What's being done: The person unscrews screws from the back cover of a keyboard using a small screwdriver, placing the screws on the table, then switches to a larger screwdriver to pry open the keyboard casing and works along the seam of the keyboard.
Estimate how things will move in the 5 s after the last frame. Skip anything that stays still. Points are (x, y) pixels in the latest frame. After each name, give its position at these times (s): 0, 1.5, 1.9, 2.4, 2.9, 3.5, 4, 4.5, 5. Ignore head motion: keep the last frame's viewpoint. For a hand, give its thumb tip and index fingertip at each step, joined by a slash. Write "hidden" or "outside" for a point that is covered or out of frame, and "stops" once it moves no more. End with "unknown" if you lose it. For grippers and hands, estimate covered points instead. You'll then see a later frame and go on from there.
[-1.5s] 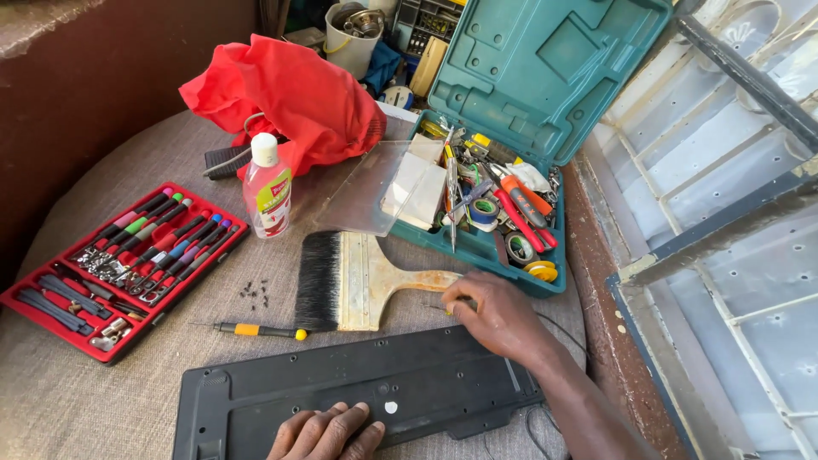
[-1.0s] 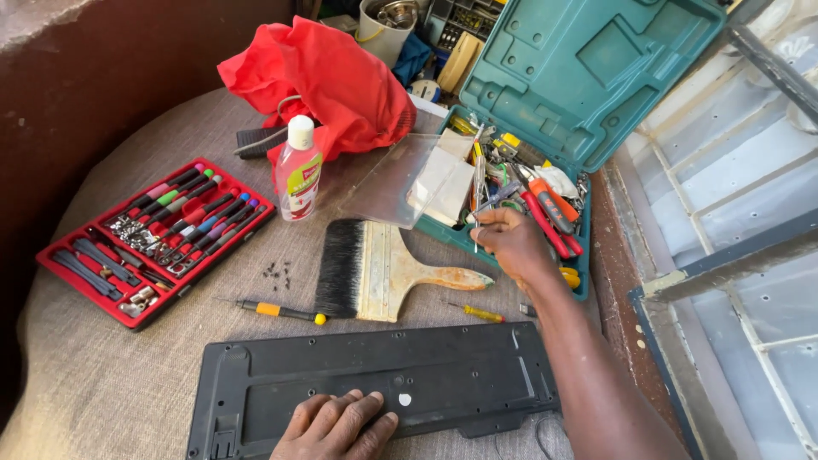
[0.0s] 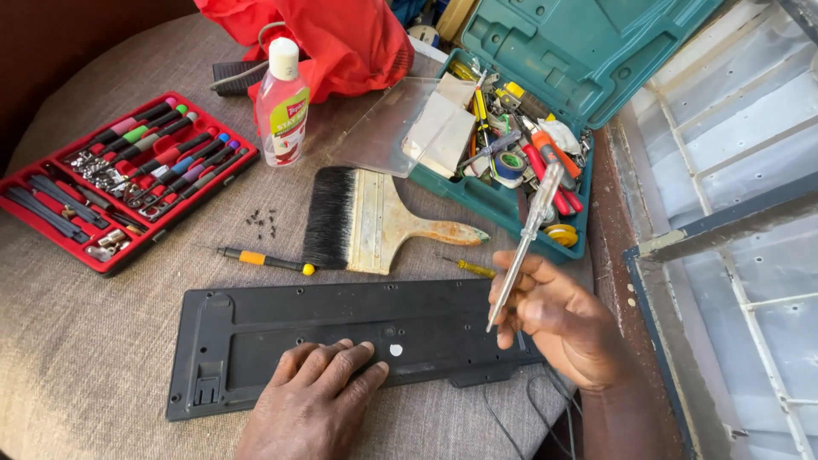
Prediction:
clear-handled screwdriver: (527, 240) (508, 350) (477, 368) (468, 364) (448, 371) (444, 380) (468, 370) (465, 369) (460, 371)
left hand: (370, 397)/(385, 365) (363, 397)/(376, 374) stops
right hand: (528, 300)/(499, 259) (505, 358)/(507, 331) (470, 366)/(485, 352) (459, 360)/(479, 347) (437, 379)/(491, 310) (439, 384)/(456, 355) (463, 366)/(565, 312) (462, 364)/(548, 311) (456, 366)/(531, 313)

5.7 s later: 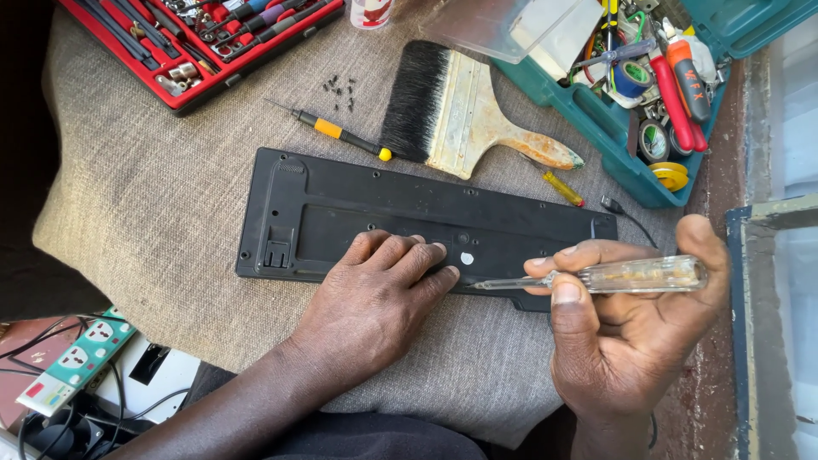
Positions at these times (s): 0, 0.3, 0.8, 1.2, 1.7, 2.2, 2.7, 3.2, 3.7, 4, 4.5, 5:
black computer keyboard: (427, 230) (427, 230) (427, 230) (427, 230) (427, 230) (427, 230) (427, 230) (427, 230) (427, 230) (437, 239) (443, 237) (444, 237)
clear-handled screwdriver: (589, 279) (584, 285) (577, 278) (575, 286) (580, 282) (586, 281) (586, 281) (596, 284) (603, 299) (610, 321) (664, 324) (677, 322)
left hand: (438, 294)/(453, 274) (435, 296)/(453, 274) (432, 294)/(451, 273) (432, 296)/(451, 273) (433, 296)/(452, 273) (432, 295)/(452, 273) (434, 295)/(452, 274) (439, 294)/(454, 273) (457, 285)/(450, 283) (470, 282)/(468, 282) (475, 282)/(475, 290) (487, 290)/(465, 285)
right hand: (569, 282)/(691, 231) (616, 297)/(639, 244) (593, 277)/(661, 240) (615, 309)/(652, 251) (619, 301)/(665, 241) (657, 306)/(702, 234) (665, 303)/(679, 250) (656, 306)/(694, 253) (646, 336)/(679, 271) (679, 359)/(696, 368) (719, 346)/(805, 306) (748, 334)/outside

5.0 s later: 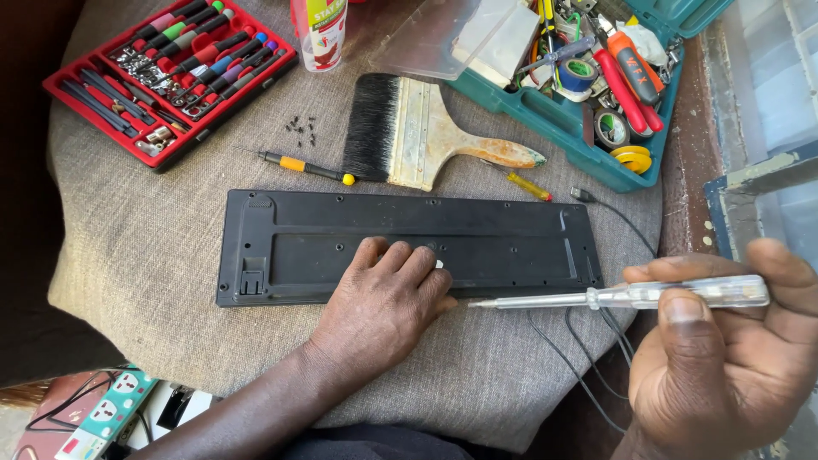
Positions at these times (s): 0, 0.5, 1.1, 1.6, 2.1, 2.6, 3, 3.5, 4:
clear-handled screwdriver: (619, 296) (500, 283) (395, 269) (395, 269) (397, 267) (397, 266) (363, 275) (418, 281) (461, 301)
left hand: (452, 292)/(430, 290) (318, 320)/(308, 279) (320, 301)/(309, 288) (320, 302)/(307, 288) (322, 303)/(307, 289) (326, 299)/(311, 288) (327, 299)/(315, 288) (328, 296)/(325, 290) (334, 289)/(333, 281)
right hand: (680, 298)/(753, 245) (547, 283)/(568, 230) (418, 262)/(464, 211) (419, 262)/(459, 207) (420, 259)/(462, 206) (419, 262)/(460, 209) (391, 294)/(397, 210) (420, 294)/(461, 204) (495, 311)/(496, 285)

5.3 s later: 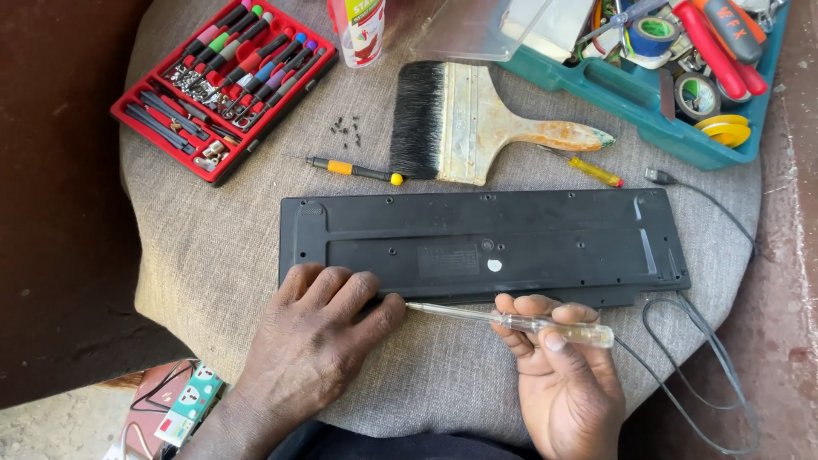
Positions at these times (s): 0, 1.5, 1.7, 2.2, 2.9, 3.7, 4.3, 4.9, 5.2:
clear-handled screwdriver: (510, 321) (632, 336) (627, 339) (623, 341) (610, 321) (636, 333) (651, 329) (678, 337) (790, 405)
left hand: (376, 313)/(394, 301) (397, 308)/(396, 303) (421, 307)/(417, 299) (488, 294)/(478, 288) (491, 286)/(501, 291) (499, 289)/(498, 276) (505, 288)/(498, 283) (490, 310)/(499, 269) (478, 291)/(507, 247)
right hand: (551, 337)/(556, 314) (671, 360)/(695, 341) (666, 367)/(690, 345) (659, 371)/(685, 351) (659, 332)/(665, 316) (688, 353)/(701, 332) (670, 350)/(692, 324) (691, 373)/(685, 346) outside

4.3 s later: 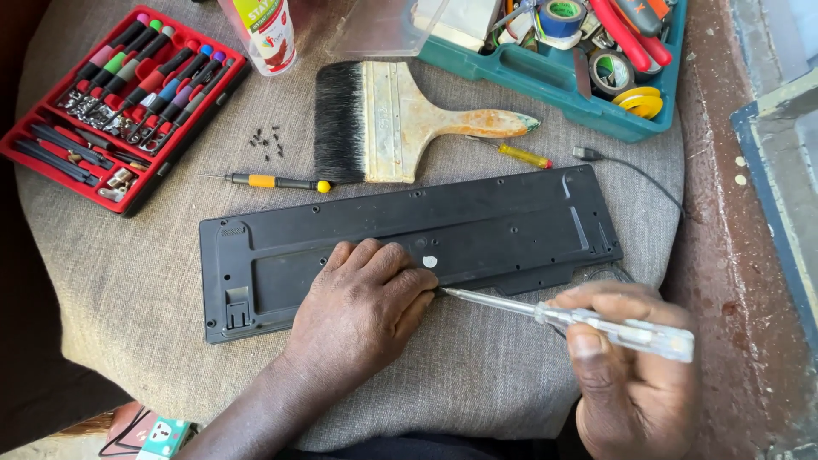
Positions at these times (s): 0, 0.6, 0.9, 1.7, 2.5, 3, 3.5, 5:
clear-handled screwdriver: (565, 318) (571, 329) (697, 375) outside (779, 91) (712, 105) (714, 108) (707, 100)
left hand: (435, 291)/(429, 286) (426, 314)/(428, 273) (410, 297)/(434, 249) (410, 307)/(441, 270) (618, 296)/(614, 212) (609, 290)/(610, 211) stops
right hand: (581, 337)/(601, 307) (585, 363)/(576, 338) (766, 387)/(780, 347) outside (793, 70)/outside (728, 89)/(807, 18) (728, 90)/(806, 18) (760, 82)/(780, 9)

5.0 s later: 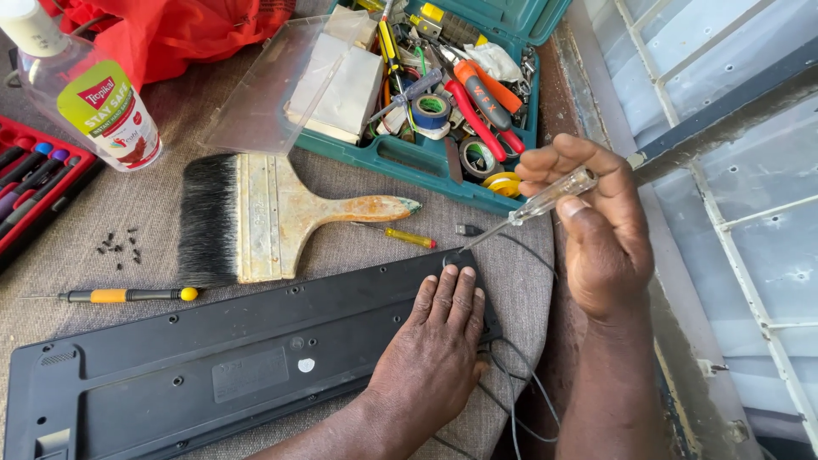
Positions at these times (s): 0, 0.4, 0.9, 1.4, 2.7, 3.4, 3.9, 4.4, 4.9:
black computer keyboard: (263, 363) (263, 363) (263, 363) (263, 363) (249, 376) (260, 357) (257, 361) (270, 344) (279, 339)
clear-handled screwdriver: (528, 211) (527, 211) (522, 208) (568, 328) (462, 266) (527, 228) (489, 433) (462, 430) (577, 360)
left hand: (491, 365)/(482, 291) (489, 365)/(482, 291) (491, 364)/(482, 291) (353, 410)/(383, 320) (170, 346)/(135, 363) (229, 368)/(226, 302) (247, 459)/(251, 314) (236, 446)/(254, 309) (230, 432)/(249, 306)
right hand: (561, 200)/(566, 142) (555, 202)/(565, 146) (557, 189)/(564, 143) (522, 328)/(529, 279) (427, 307)/(441, 276) (492, 234)/(489, 221) (550, 447)/(531, 416) outside/(477, 432) (512, 398)/(513, 377)

